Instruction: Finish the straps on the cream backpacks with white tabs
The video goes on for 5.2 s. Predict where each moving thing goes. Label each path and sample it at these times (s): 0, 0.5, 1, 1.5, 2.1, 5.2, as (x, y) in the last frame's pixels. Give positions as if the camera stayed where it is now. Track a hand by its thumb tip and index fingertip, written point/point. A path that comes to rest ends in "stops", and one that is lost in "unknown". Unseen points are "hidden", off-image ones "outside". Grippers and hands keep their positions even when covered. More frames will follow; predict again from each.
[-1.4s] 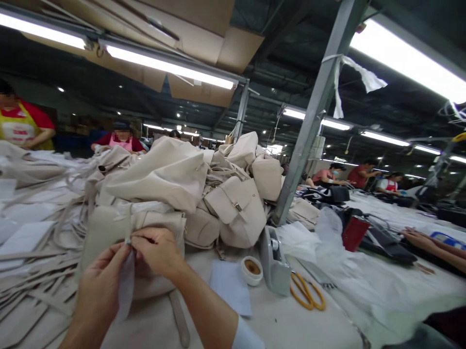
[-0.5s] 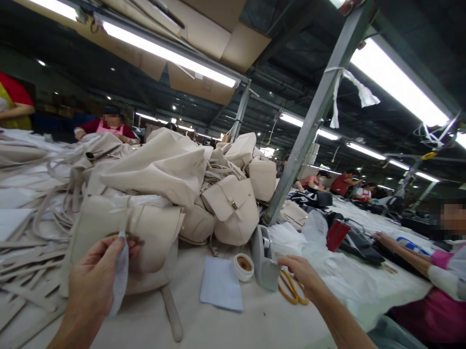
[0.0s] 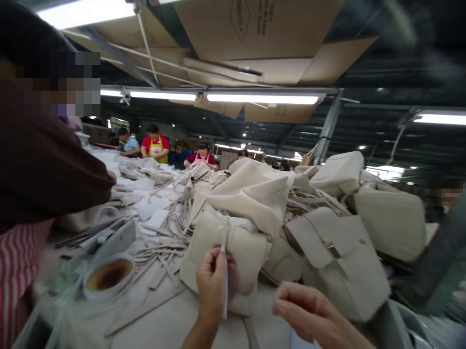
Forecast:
cream backpack: (224, 260) (224, 257) (225, 260) (225, 258) (228, 257) (255, 173)
white tissue wrap: (225, 283) (222, 275) (218, 284) (216, 292) (220, 296) hidden
left hand: (226, 252)/(228, 257) (224, 256)/(225, 256) (222, 256)/(221, 261) (219, 256)/(209, 268) unknown

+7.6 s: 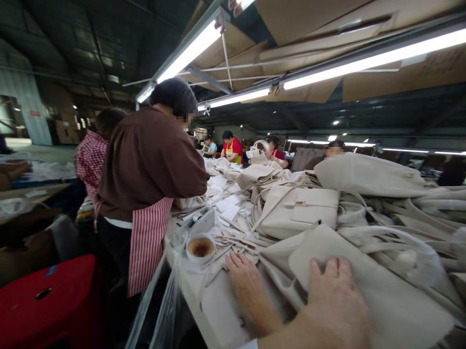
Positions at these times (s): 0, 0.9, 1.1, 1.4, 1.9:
cream backpack: (357, 286) (365, 291) (346, 279) (360, 283) (361, 296)
cream strap with tag: hidden (361, 257) (406, 300) (394, 287) (426, 343)
left hand: (369, 329)/(352, 283) (354, 237)/(357, 234) (361, 234)/(372, 219) (379, 218)/(382, 232) outside/(464, 305)

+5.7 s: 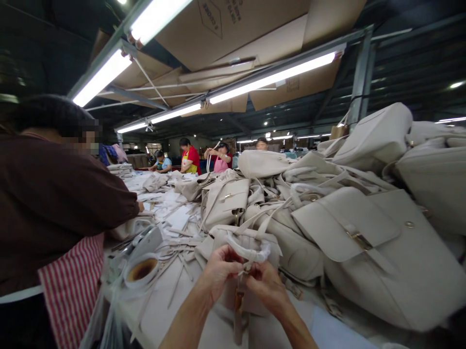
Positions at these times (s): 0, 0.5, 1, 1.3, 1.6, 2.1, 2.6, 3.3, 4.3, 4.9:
cream backpack: (240, 267) (243, 268) (243, 266) (242, 268) (242, 262) (240, 263) (234, 270) (226, 260) (231, 263) (231, 264)
cream strap with tag: (240, 301) (240, 291) (238, 297) (235, 298) (236, 287) (235, 281) (229, 298) (226, 316) (221, 331) (220, 329)
white tape roll: hidden (398, 347) (398, 347) (398, 347) (398, 347) (398, 347) (398, 347) (398, 347) outside outside
left hand: (245, 269)/(241, 258) (240, 271)/(243, 278) (245, 271)/(247, 271) (254, 264)/(250, 266) (245, 244)/(248, 248) (253, 255)/(246, 245) (242, 266)/(243, 258) (236, 276)/(246, 289) (236, 289)/(246, 298) (236, 289)/(246, 299)
right hand: (238, 273)/(240, 271) (244, 273)/(244, 258) (243, 270)/(244, 264) (245, 262)/(249, 268) (231, 276)/(230, 279) (227, 299)/(229, 301) (257, 254)/(252, 254) (237, 255)/(244, 270) outside/(390, 338) (403, 348)/(394, 339)

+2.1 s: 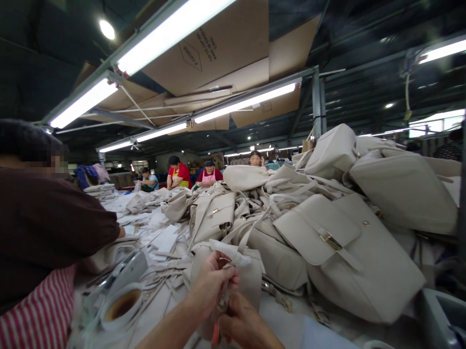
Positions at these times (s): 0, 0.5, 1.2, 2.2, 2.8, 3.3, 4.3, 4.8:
cream backpack: (227, 281) (220, 289) (215, 280) (220, 283) (219, 284) stops
cream strap with tag: (223, 301) (217, 320) (216, 344) outside outside outside outside outside
white tape roll: (380, 346) (380, 346) (380, 346) outside outside outside outside outside
left hand: (238, 271)/(232, 261) (228, 283)/(229, 275) (225, 295)/(236, 309) (225, 311)/(237, 320) stops
right hand: (216, 323)/(218, 325) (242, 269)/(237, 269) (226, 273)/(233, 289) outside/(369, 338) (381, 347)/(373, 339) outside outside outside

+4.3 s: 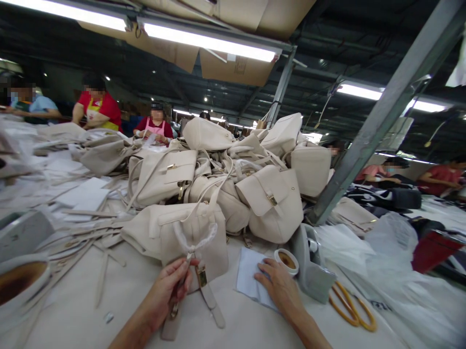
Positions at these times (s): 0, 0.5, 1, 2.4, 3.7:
cream backpack: (182, 240) (181, 240) (184, 239) (188, 248) (187, 248)
white tissue wrap: hidden hidden (258, 280) (208, 313) (180, 320)
cream strap with tag: (173, 310) (173, 310) (174, 310) (179, 295) (184, 327)
left hand: (191, 261)/(198, 264) (192, 261)/(199, 265) (192, 260)/(198, 264) (188, 311)/(187, 303) (166, 314)/(168, 314)
right hand: (258, 274)/(257, 269) (259, 270)/(259, 268) (260, 264)/(261, 271) (219, 288)/(213, 283) (181, 302)/(180, 291)

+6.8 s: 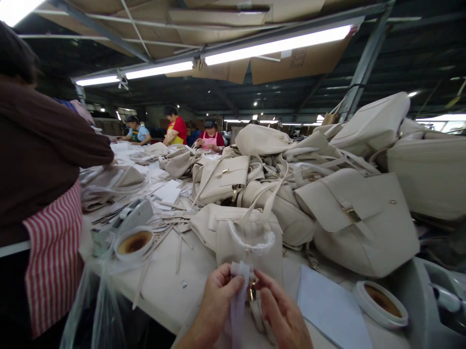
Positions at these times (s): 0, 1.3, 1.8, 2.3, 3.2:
white tissue wrap: (239, 302) (241, 294) (240, 290) (238, 287) (236, 300)
cream strap with tag: (239, 305) (242, 271) (241, 275) (240, 279) (238, 290)
left hand: (250, 277)/(246, 280) (243, 276)/(239, 271) unknown
right hand: (254, 283)/(248, 271) (239, 264)/(236, 266) outside outside (240, 277)/(246, 294)

